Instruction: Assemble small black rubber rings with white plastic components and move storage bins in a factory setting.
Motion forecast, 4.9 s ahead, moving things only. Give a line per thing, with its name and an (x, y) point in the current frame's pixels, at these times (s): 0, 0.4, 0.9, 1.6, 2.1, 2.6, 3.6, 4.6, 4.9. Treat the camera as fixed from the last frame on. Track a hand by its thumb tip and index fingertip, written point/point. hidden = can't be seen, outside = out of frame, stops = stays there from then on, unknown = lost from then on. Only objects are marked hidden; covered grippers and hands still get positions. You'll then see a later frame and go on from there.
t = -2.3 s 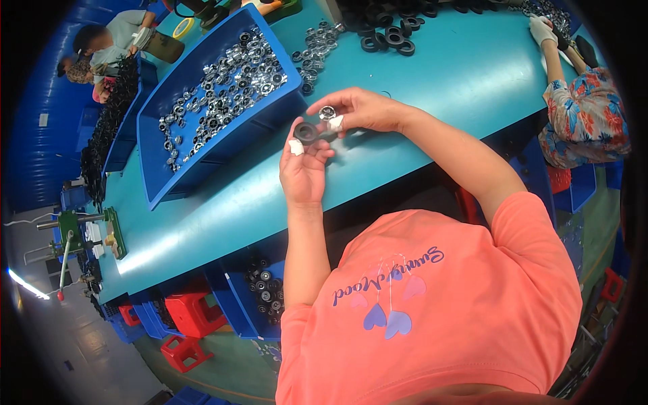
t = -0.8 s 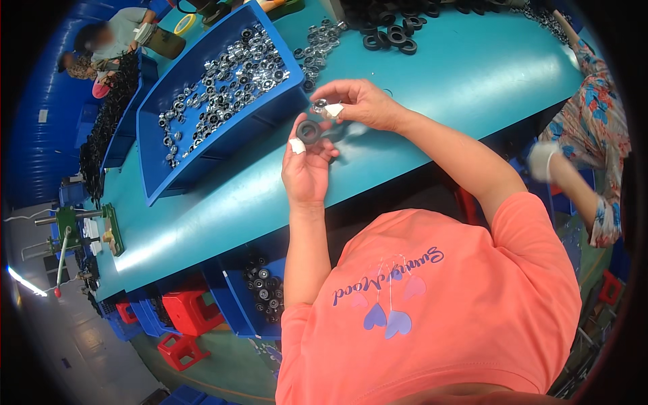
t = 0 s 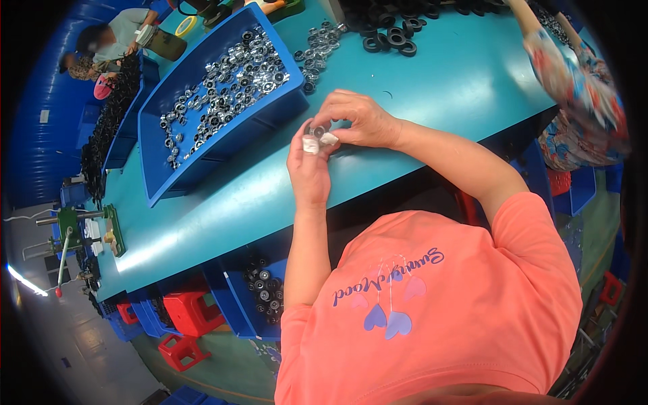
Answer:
left hand: (310, 137)/(313, 121) (310, 141)/(306, 123) (315, 136)/(307, 119) (318, 136)/(300, 119) (321, 136)/(302, 120) (317, 138)/(307, 124) (315, 128)/(311, 117) (311, 126)/(307, 112) (316, 125)/(306, 109)

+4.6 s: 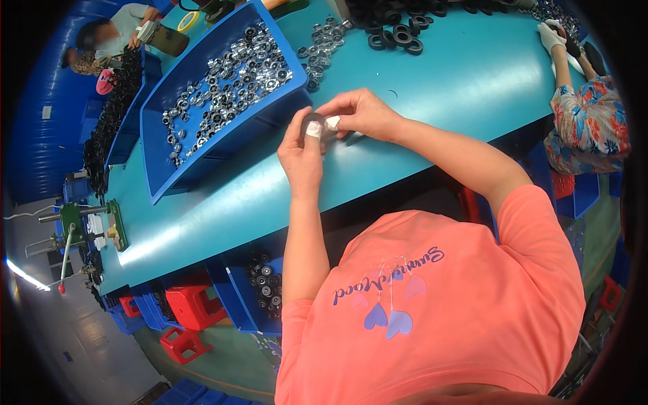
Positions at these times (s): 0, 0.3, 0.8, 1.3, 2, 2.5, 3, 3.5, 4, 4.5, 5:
black rubber ring: (314, 125) (318, 122) (321, 126) (327, 126) (329, 128) (316, 133) (316, 131) hidden hidden hidden hidden
shiny metal hub: (317, 127) (321, 124) (325, 124) (329, 125) (331, 128) (315, 133) (317, 131) hidden hidden hidden hidden
black rubber ring: (402, 34) (402, 34) (402, 34) (402, 34) (402, 34) (402, 34) (402, 34) (406, 34) (357, 99) (324, 138) (326, 135)
left hand: (315, 125)/(311, 110) (320, 124)/(310, 107) (334, 137)/(317, 111) (339, 136)/(323, 110) (341, 140)/(324, 113) (330, 136)/(312, 121) (335, 135)/(315, 120) (242, 299)/(223, 291) (337, 120)/(349, 102) (308, 138)/(323, 114) (343, 137)/(322, 118)
right hand: (331, 125)/(317, 116) (331, 124)/(320, 116) (325, 122)/(317, 116) (329, 122)/(317, 116) (337, 130)/(318, 122) (330, 130)/(319, 126) (331, 133)/(320, 127) (411, 48)/(410, 26) (368, 112)/(356, 87) (327, 81)/(312, 64) (336, 81)/(326, 66)

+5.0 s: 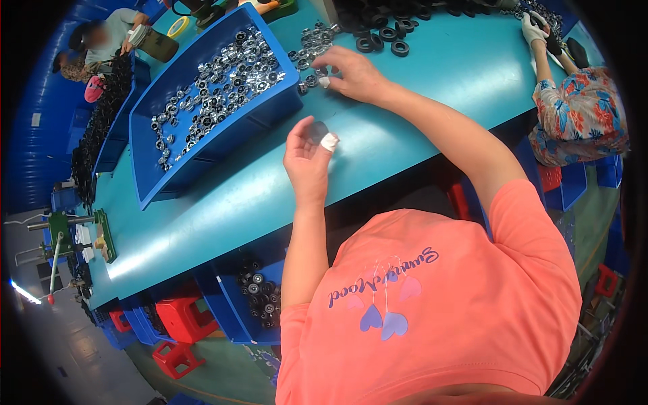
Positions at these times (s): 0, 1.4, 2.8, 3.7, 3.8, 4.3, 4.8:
shiny metal hub: (322, 73) (327, 114) (320, 123) (315, 128) (316, 126) (316, 125) hidden
left hand: (333, 135)/(312, 117) (320, 131)/(313, 110) (312, 130)/(311, 111) (314, 125)/(312, 113) (317, 123)/(314, 111) (317, 124)/(311, 107) (340, 134)/(319, 107)
right hand: (325, 83)/(315, 67) (335, 128)/(319, 107) (332, 130)/(319, 119) (333, 133)/(318, 121) (332, 129)/(319, 118) stops

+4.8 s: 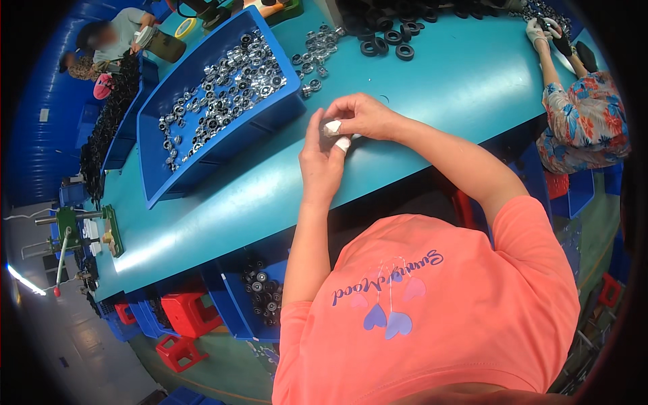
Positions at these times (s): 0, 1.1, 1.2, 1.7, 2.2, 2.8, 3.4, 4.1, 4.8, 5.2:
black rubber ring: (326, 133) (264, 208) (238, 257) hidden hidden hidden hidden hidden hidden hidden
shiny metal hub: hidden (264, 207) (238, 256) hidden hidden hidden hidden hidden hidden hidden
black rubber ring: (405, 52) (405, 52) (401, 54) (383, 68) (316, 148) (317, 149) (316, 145) (317, 149) (319, 150) (321, 140)
shiny metal hub: hidden hidden hidden hidden hidden (346, 75) (325, 133) (321, 146) (321, 151) (323, 141)
left hand: (343, 140)/(322, 112) (279, 195)/(259, 188) (248, 248)/(232, 245) (299, 191)/(289, 170) (294, 144)/(314, 127) (299, 147)/(316, 129) (297, 145)/(311, 129) (309, 145)/(315, 130) (321, 147)/(317, 135) (320, 138)/(319, 125)
right hand: (331, 133)/(325, 127) (358, 91)/(351, 83) (389, 63)/(386, 49) (387, 86)/(383, 63) (324, 88)/(315, 71) (344, 85)/(335, 72) (334, 143)/(319, 127) (332, 151)/(321, 142) (337, 158)/(319, 142) (336, 148)/(321, 133)

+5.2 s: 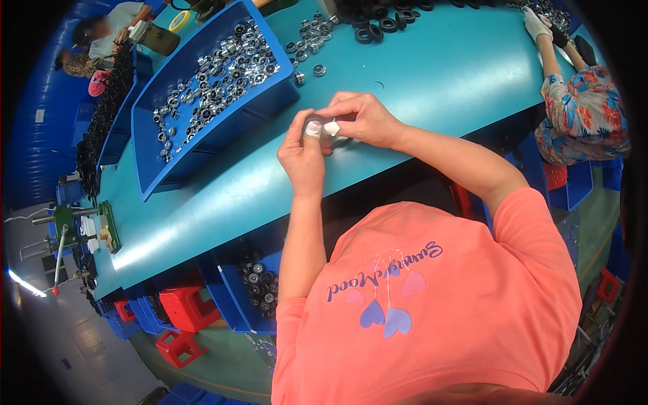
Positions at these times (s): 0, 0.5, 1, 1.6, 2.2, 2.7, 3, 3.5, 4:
black rubber ring: (315, 126) (314, 122) (313, 122) (324, 126) (318, 122) (322, 123) (318, 123) (271, 185) hidden
shiny metal hub: (317, 128) (316, 124) (314, 123) (316, 122) (318, 122) (322, 125) (319, 123) (271, 185) hidden
left hand: (314, 124)/(313, 112) (312, 122)/(310, 108) (318, 126)/(306, 106) (325, 136)/(320, 111) (333, 132)/(313, 108) (336, 133)/(318, 109) (335, 132)/(316, 109) (291, 193)/(274, 170) (270, 222)/(255, 204)
right hand: (331, 134)/(316, 119) (329, 129)/(315, 115) (329, 123)/(314, 115) (327, 125)/(323, 120) (330, 119)/(317, 113) (331, 119)/(316, 109) (328, 124)/(314, 103) (344, 107)/(335, 97) (373, 51)/(371, 28)

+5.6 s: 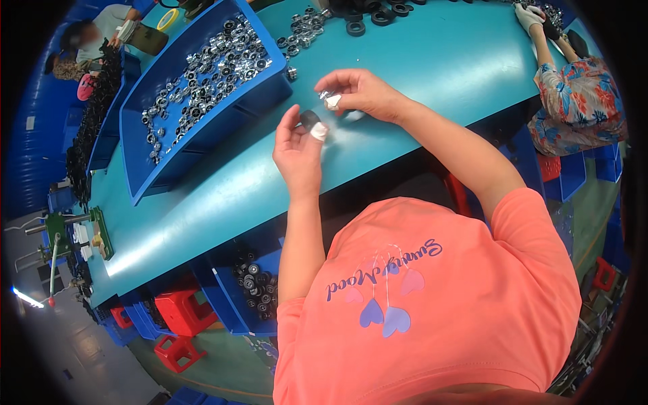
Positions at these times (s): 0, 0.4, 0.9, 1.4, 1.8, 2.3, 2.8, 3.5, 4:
shiny metal hub: (326, 96) (323, 107) (324, 109) (323, 107) (322, 110) (322, 111) (324, 113) (320, 111) (321, 103)
left hand: (318, 126)/(298, 108) (331, 127)/(306, 112) (328, 130)/(306, 115) (324, 126)/(301, 112) (322, 128)/(298, 115) (320, 130)/(297, 116) (326, 130)/(301, 111) (300, 123)/(305, 110) (285, 127)/(305, 108)
right hand: (331, 107)/(317, 94) (331, 118)/(315, 102) (332, 120)/(317, 105) (329, 120)/(316, 102) (331, 122)/(316, 105) (331, 123)/(315, 108) (332, 127)/(316, 113) (328, 119)/(313, 106) (328, 116)/(313, 99)

